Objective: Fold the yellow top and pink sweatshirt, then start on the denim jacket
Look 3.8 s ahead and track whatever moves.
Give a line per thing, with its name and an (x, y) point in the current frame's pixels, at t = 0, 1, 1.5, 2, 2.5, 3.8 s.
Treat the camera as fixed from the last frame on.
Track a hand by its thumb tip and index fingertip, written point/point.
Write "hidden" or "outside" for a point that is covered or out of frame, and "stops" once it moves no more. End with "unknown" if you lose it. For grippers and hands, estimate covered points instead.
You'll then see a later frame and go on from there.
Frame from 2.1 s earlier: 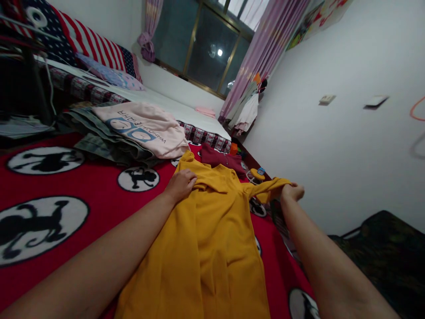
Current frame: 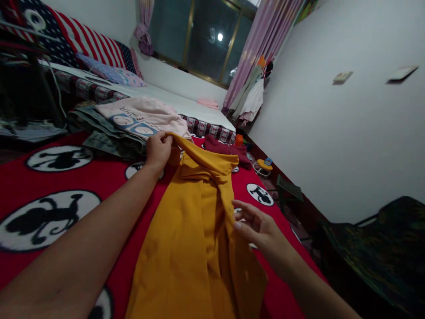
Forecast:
yellow long-sleeved top: (198, 226) (195, 221) (196, 233) (194, 224) (194, 218) (192, 235)
left hand: (172, 139)/(176, 137) (192, 174)/(193, 164) (203, 183)/(209, 182) (184, 186)/(181, 181) (175, 182)/(177, 182) (210, 216)/(203, 224)

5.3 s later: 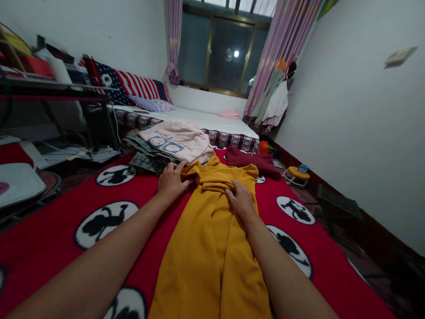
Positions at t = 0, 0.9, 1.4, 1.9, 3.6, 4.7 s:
left hand: (190, 178)/(189, 163) (170, 162)/(172, 163) (177, 157)/(186, 161) (195, 162)/(205, 161) (214, 158)/(213, 158) (223, 198)/(228, 182)
right hand: (227, 189)/(230, 181) (227, 187)/(226, 182) (215, 192)/(216, 177) (220, 182)/(214, 170) unknown

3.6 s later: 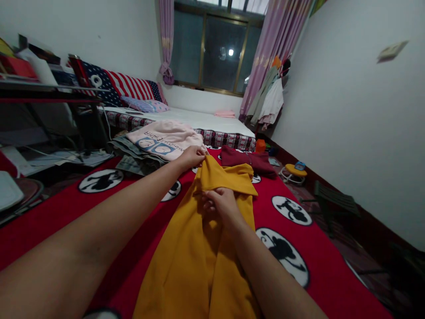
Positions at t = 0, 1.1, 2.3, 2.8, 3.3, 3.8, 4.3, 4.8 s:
yellow long-sleeved top: (207, 235) (212, 236) (211, 237) (213, 234) (212, 236) (213, 238) (216, 235) (217, 231)
left hand: (206, 159)/(205, 159) (216, 201)/(221, 183) (212, 179)/(206, 187) (216, 169)/(217, 160) (191, 166)/(193, 169) (215, 196)/(217, 196) (217, 199)/(222, 188) (216, 200)/(223, 183)

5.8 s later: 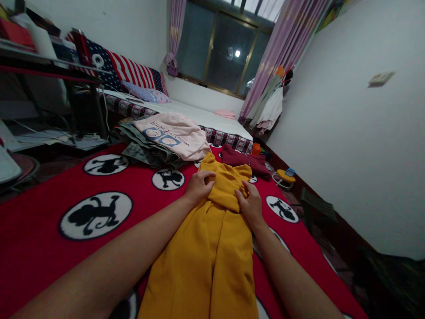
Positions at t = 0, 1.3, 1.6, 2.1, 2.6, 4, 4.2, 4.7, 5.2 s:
yellow long-sleeved top: (211, 230) (210, 227) (210, 233) (215, 239) (212, 238) (225, 204) (221, 205) (223, 206) (221, 199)
left hand: (213, 182)/(216, 177) (210, 171)/(215, 162) (195, 194)/(205, 191) outside/(180, 318) (163, 256)/(181, 254) unknown
right hand: (238, 189)/(241, 182) (232, 193)/(228, 190) (233, 195)/(230, 189) (233, 195)/(229, 191) (234, 195)/(231, 190) (251, 216)/(250, 217) (243, 199)/(248, 193) (239, 188)/(238, 177) (243, 188)/(258, 180)

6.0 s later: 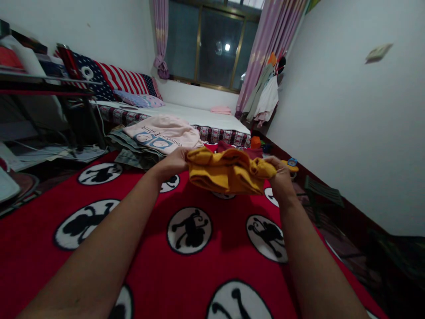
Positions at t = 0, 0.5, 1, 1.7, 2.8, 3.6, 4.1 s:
yellow long-sleeved top: (226, 170) (221, 198) (220, 197) (219, 196) (214, 197) (218, 197) (220, 198)
left hand: (204, 171)/(207, 164) (199, 196)/(204, 191) (204, 208)/(215, 206) (235, 209)/(241, 204) (214, 175)/(217, 172) (208, 183)/(199, 169) (217, 196)/(208, 173)
right hand: (260, 169)/(260, 164) (250, 195)/(245, 193) (249, 213)/(241, 201) (247, 196)/(251, 192) (217, 208)/(218, 168) (237, 179)/(240, 181) (219, 175)/(220, 164)

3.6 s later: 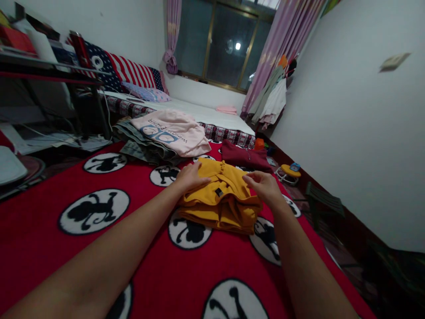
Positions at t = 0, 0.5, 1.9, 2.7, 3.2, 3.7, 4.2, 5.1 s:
yellow long-sleeved top: (220, 195) (222, 196) (239, 154) (236, 148) (234, 145) (245, 152) stops
left hand: (211, 180)/(202, 166) (219, 195)/(211, 171) (197, 160)/(201, 164) (200, 164)/(203, 168) (202, 170)/(204, 170) (201, 172)/(204, 170) (201, 172)/(204, 170) (177, 138)/(169, 134)
right hand: (241, 179)/(243, 181) (222, 173)/(223, 162) (248, 148)/(255, 143) unknown

